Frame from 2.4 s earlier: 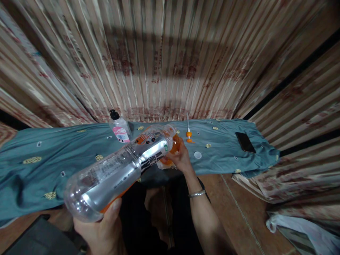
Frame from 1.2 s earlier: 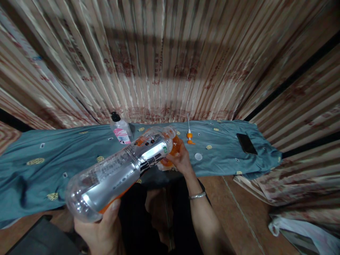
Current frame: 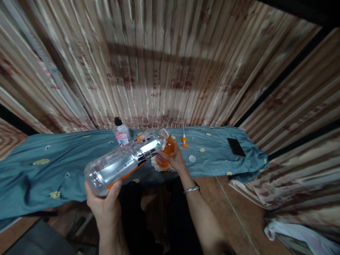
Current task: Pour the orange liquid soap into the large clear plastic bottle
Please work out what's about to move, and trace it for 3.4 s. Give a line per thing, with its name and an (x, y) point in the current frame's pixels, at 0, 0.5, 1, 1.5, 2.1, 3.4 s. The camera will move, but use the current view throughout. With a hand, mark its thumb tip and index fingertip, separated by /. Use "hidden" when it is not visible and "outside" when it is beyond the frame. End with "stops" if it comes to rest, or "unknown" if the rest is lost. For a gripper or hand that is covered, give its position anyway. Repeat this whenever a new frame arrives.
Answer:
large clear plastic bottle with silver label: (125, 161) (123, 167) (120, 168) stops
left hand: (119, 174)/(100, 170) (116, 179)/(102, 178) (118, 180)/(103, 182) (117, 180)/(104, 179) (117, 179)/(100, 179) (119, 179)/(103, 177)

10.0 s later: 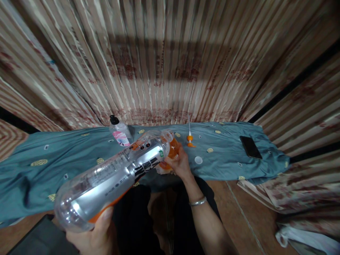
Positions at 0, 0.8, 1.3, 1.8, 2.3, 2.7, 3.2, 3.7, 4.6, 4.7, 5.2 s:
left hand: (113, 195)/(89, 195) (115, 196)/(91, 194) (113, 196)/(88, 193) (112, 197)/(86, 192) (110, 197)/(87, 193) (109, 195)/(90, 194) (110, 196)/(88, 196) (111, 195)/(86, 193) (116, 196)/(97, 191) (116, 197)/(97, 190) (111, 206)/(82, 183)

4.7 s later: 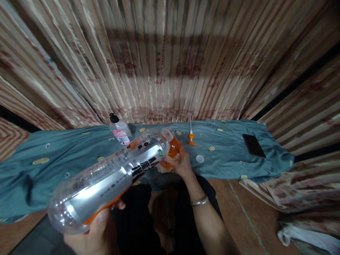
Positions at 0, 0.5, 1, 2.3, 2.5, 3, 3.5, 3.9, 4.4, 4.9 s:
left hand: (114, 198)/(95, 190) (109, 206)/(80, 183) (106, 204)/(78, 183) (104, 203)/(78, 188) (104, 204)/(79, 187) (106, 204)/(81, 182) (106, 203)/(78, 181) (107, 205)/(79, 181) (107, 204)/(85, 184) (108, 202)/(84, 181)

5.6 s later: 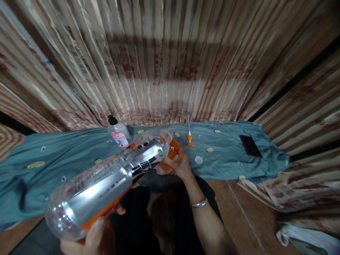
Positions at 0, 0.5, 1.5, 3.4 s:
large clear plastic bottle with silver label: (109, 183) (109, 183) (109, 184) (132, 165)
left hand: (108, 205)/(80, 185) (110, 204)/(88, 189) (109, 204)/(83, 186) (106, 187)/(112, 177)

